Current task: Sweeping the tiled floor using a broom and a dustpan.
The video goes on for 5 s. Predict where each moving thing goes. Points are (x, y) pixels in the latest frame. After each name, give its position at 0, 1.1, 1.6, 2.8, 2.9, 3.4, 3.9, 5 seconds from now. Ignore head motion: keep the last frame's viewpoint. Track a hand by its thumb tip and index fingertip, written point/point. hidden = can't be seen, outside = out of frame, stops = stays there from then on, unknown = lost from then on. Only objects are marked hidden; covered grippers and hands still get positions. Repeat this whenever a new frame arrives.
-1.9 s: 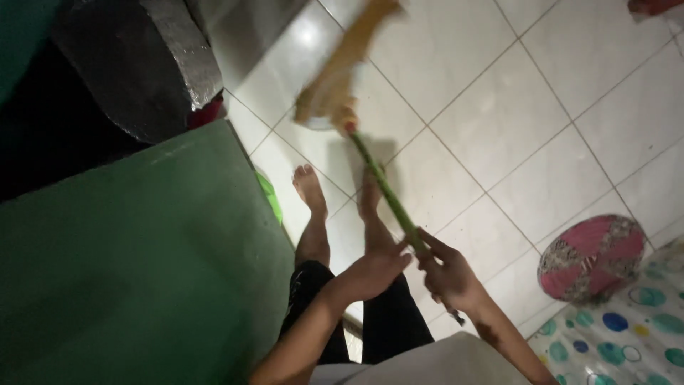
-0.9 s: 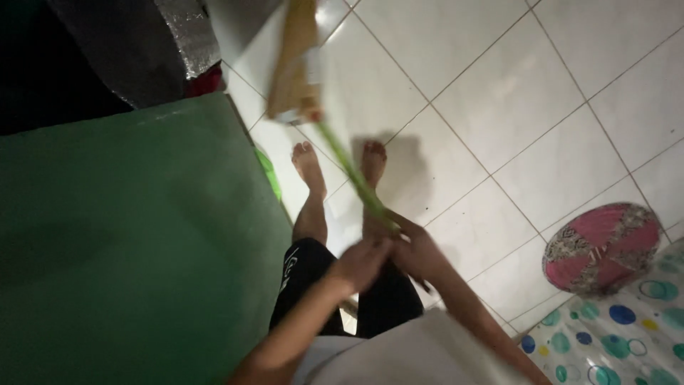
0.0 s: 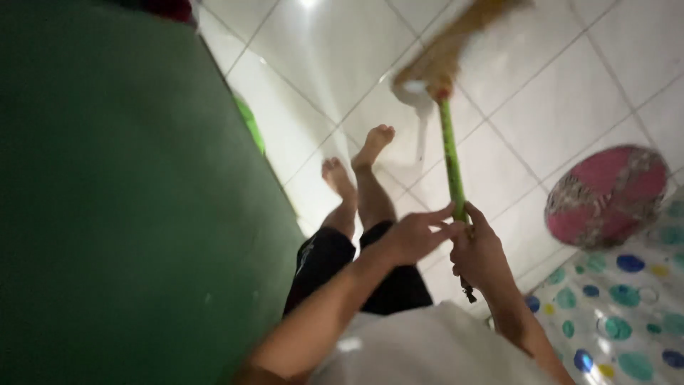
straw broom with green handle: (444, 105) (460, 222) (471, 225) (524, 212) (497, 243) (439, 279) (544, 182) (574, 265)
left hand: (456, 229)/(452, 205) (523, 355)/(505, 314) (520, 297)/(511, 295) (457, 326)/(441, 306) (431, 333)/(415, 333) (402, 271)/(391, 275) (477, 201)/(460, 204) (509, 284)/(486, 273)
right hand: (453, 229)/(461, 205) (501, 318)/(499, 293) (504, 303)/(502, 273) (451, 324)/(442, 320) (420, 333)/(414, 327) (408, 269)/(402, 264) (491, 205)/(478, 197) (523, 279)/(518, 271)

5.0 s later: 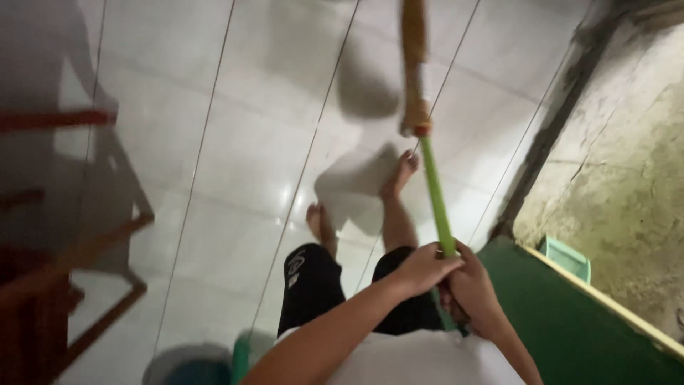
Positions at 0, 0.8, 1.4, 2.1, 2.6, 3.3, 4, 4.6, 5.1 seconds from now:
straw broom with green handle: (424, 140) (465, 65) outside outside outside outside outside outside outside
left hand: (458, 257)/(455, 258) (476, 131)/(445, 140) (526, 53)/(488, 55) outside outside outside outside outside outside
right hand: (447, 263)/(444, 238) (427, 166)/(432, 151) (483, 58)/(493, 44) (406, 32)/(403, 1) (392, 18)/outside outside outside outside outside

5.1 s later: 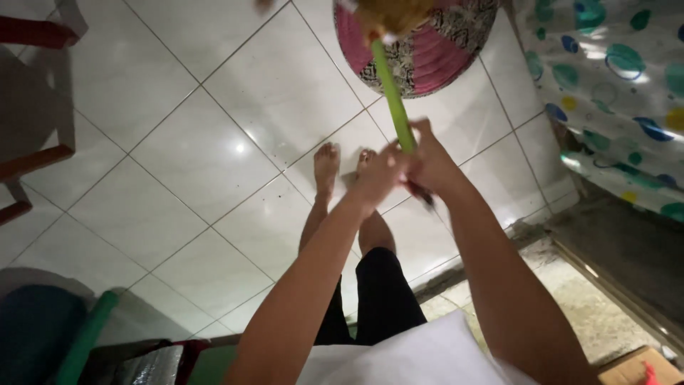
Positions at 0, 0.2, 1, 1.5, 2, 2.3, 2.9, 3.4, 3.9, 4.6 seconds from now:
straw broom with green handle: (377, 48) (381, 77) (392, 154) (500, 187) (488, 224) (517, 179) (346, 273) (346, 258) (202, 256) (228, 187)
left hand: (414, 156)/(402, 145) (458, 210)/(447, 177) (450, 279)/(436, 255) (474, 287)/(456, 277) (459, 350)/(439, 319) (470, 341)/(445, 302) (411, 371)/(391, 331) (343, 346)/(339, 316) (251, 349)/(257, 300) (240, 248)/(255, 227)
right hand: (405, 148)/(411, 129) (444, 207)/(444, 171) (438, 290)/(442, 256) (447, 261)/(456, 251) (475, 351)/(487, 328) (469, 245)/(490, 235) (385, 360)/(385, 328) (343, 313)/(344, 302) (258, 344)/(264, 317) (274, 220)/(274, 225)

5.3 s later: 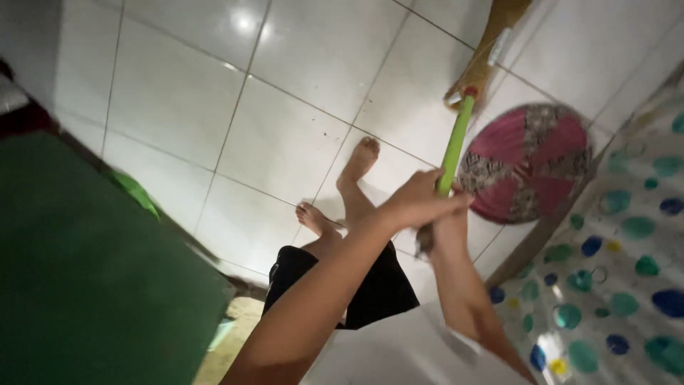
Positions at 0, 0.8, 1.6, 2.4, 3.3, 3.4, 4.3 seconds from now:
straw broom with green handle: (468, 103) (243, 269) (383, 202) (504, 133) (298, 20) (283, 5) outside
left hand: (466, 205)/(456, 187) (302, 298)/(305, 289) (461, 332)/(457, 283) (568, 272)/(551, 233) (349, 115)/(360, 113) (308, 119)/(339, 110) (382, 46)/(385, 57)
right hand: (437, 190)/(439, 183) (309, 279)/(308, 278) (452, 304)/(451, 277) (531, 251)/(531, 244) (353, 107)/(347, 123) (333, 119)/(340, 126) (384, 81)/(389, 72)

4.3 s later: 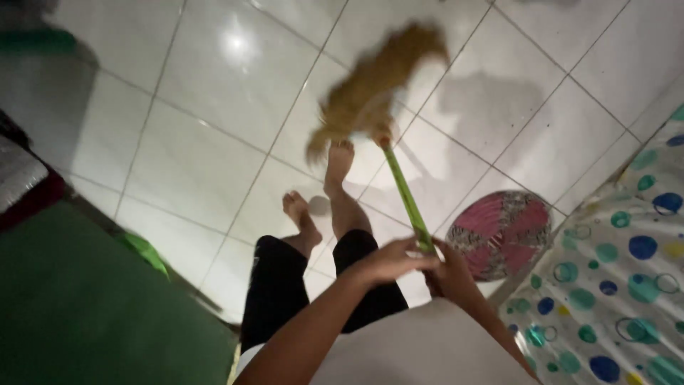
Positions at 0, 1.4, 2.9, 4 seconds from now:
straw broom with green handle: (387, 150) (386, 101) (46, 177) (2, 9)
left hand: (433, 262)/(424, 240) (445, 279)/(415, 229) (167, 207)/(170, 194) (109, 95)/(126, 85)
right hand: (423, 258)/(422, 239) (409, 248)/(411, 220) (142, 219)/(153, 204) (76, 80)/(97, 95)

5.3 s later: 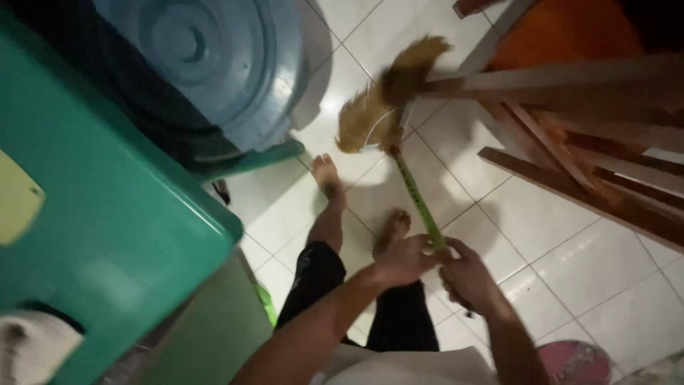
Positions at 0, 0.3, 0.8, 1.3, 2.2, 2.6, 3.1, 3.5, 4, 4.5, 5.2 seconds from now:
straw broom with green handle: (398, 157) (368, 51) outside (370, 7) (370, 123) (392, 222) (485, 198) (467, 173) (412, 243) (460, 302) (487, 328)
left hand: (444, 258)/(439, 246) (429, 208)/(415, 174) (379, 62)/(367, 53) (457, 121)/(441, 108) (414, 239)/(408, 238) (429, 344)/(407, 342) (482, 328)/(470, 302) (467, 269)/(462, 237) (439, 339)/(437, 313) outside outside
right hand: (440, 251)/(437, 242) (426, 195)/(423, 181) (359, 50)/(354, 57) (426, 138)/(426, 130) (392, 228)/(389, 213) (403, 331)/(403, 313) (451, 295)/(460, 277) (454, 213)/(445, 214) (422, 329)/(411, 325) outside outside

